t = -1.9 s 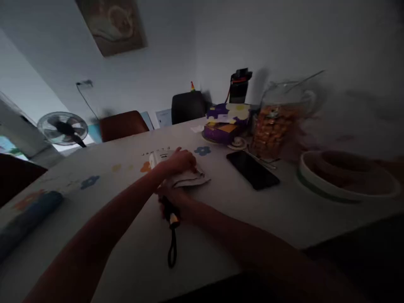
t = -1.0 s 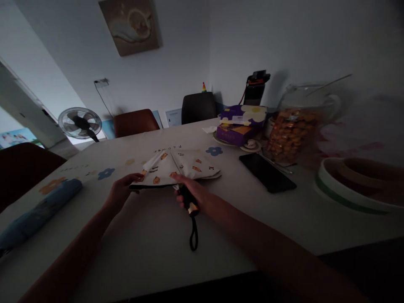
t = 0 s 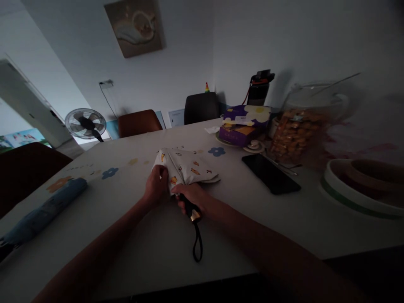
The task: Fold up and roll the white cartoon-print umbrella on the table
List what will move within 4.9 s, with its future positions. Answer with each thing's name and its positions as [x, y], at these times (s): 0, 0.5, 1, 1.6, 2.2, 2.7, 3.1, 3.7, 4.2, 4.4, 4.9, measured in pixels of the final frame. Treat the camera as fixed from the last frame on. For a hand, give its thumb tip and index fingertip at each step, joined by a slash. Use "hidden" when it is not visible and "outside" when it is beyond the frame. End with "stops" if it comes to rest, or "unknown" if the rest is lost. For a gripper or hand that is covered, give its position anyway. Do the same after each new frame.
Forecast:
white cartoon-print umbrella: [179, 174] [179, 172] [179, 171] [179, 176] [181, 177] [180, 175] [179, 174] [175, 179] [181, 171] [179, 173] [184, 166]

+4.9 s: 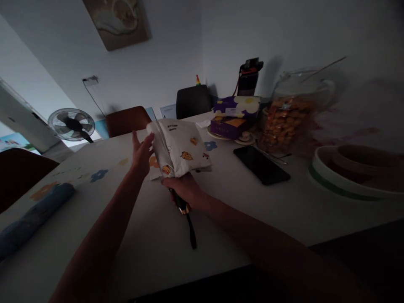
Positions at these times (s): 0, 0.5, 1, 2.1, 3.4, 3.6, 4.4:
white cartoon-print umbrella: [174, 162] [171, 173] [173, 175] [169, 171] [172, 169] [168, 171] [172, 167]
right hand: [162, 183]/[168, 185] [159, 193]/[161, 195] [159, 193]/[161, 194] [164, 177]/[170, 187] [162, 183]/[168, 193] [159, 189]/[166, 200] [161, 180]/[165, 188]

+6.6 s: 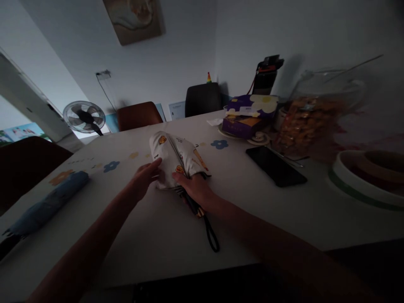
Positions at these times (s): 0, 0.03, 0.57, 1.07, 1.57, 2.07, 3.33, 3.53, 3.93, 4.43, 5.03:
white cartoon-print umbrella: [179, 167] [179, 167] [178, 169] [173, 171] [178, 169] [181, 167] [181, 161] [182, 160] [183, 171] [184, 170] [182, 167]
left hand: [161, 161]/[165, 164] [164, 160]/[168, 163] [175, 163]/[177, 164] [168, 162]/[172, 163] [163, 153]/[174, 160] [148, 161]/[144, 157] [165, 135]/[177, 136] [159, 135]/[159, 131] [198, 154]/[205, 149] [209, 147]/[211, 149] [134, 166]/[136, 162]
right hand: [174, 173]/[177, 179] [173, 173]/[177, 176] [175, 170]/[178, 171] unknown

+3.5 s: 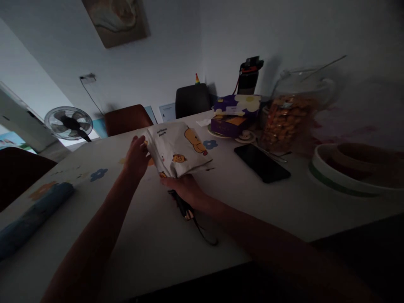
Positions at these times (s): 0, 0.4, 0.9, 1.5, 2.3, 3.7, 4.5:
white cartoon-print umbrella: [171, 162] [172, 174] [174, 173] [171, 170] [167, 174] [172, 168] [180, 163]
left hand: [145, 139]/[146, 135] [187, 156]/[193, 150] [197, 148]/[200, 149] [120, 173]/[122, 168] [132, 188]/[137, 188] [166, 147]/[172, 146] [135, 153]/[138, 152]
right hand: [161, 180]/[166, 184] [161, 182]/[165, 189] [162, 184]/[166, 189] [162, 180]/[166, 187] [165, 185]/[171, 188] [164, 182]/[168, 189] [169, 172]/[174, 182]

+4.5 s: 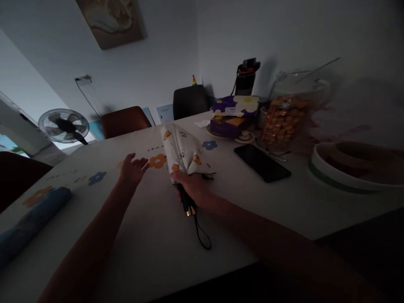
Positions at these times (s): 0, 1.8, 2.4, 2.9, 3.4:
white cartoon-print umbrella: [181, 165] [170, 172] [170, 172] [170, 172] [176, 169]
left hand: [135, 156]/[138, 155] [130, 183]/[127, 179] [131, 184]/[131, 182] [126, 184]/[129, 184] [93, 179]/[89, 172]
right hand: [171, 175]/[175, 185] [165, 184]/[170, 190] [168, 181]/[174, 188] [168, 183]/[176, 189] [171, 181]/[177, 187]

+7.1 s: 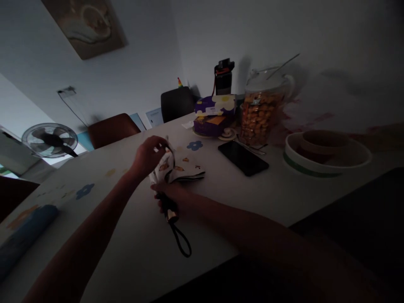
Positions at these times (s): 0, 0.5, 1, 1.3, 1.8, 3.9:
left hand: [161, 150]/[167, 146] [116, 189]/[116, 185] [121, 201]/[123, 200] [119, 186]/[122, 181] [150, 158]/[156, 162] [136, 152]/[138, 146]

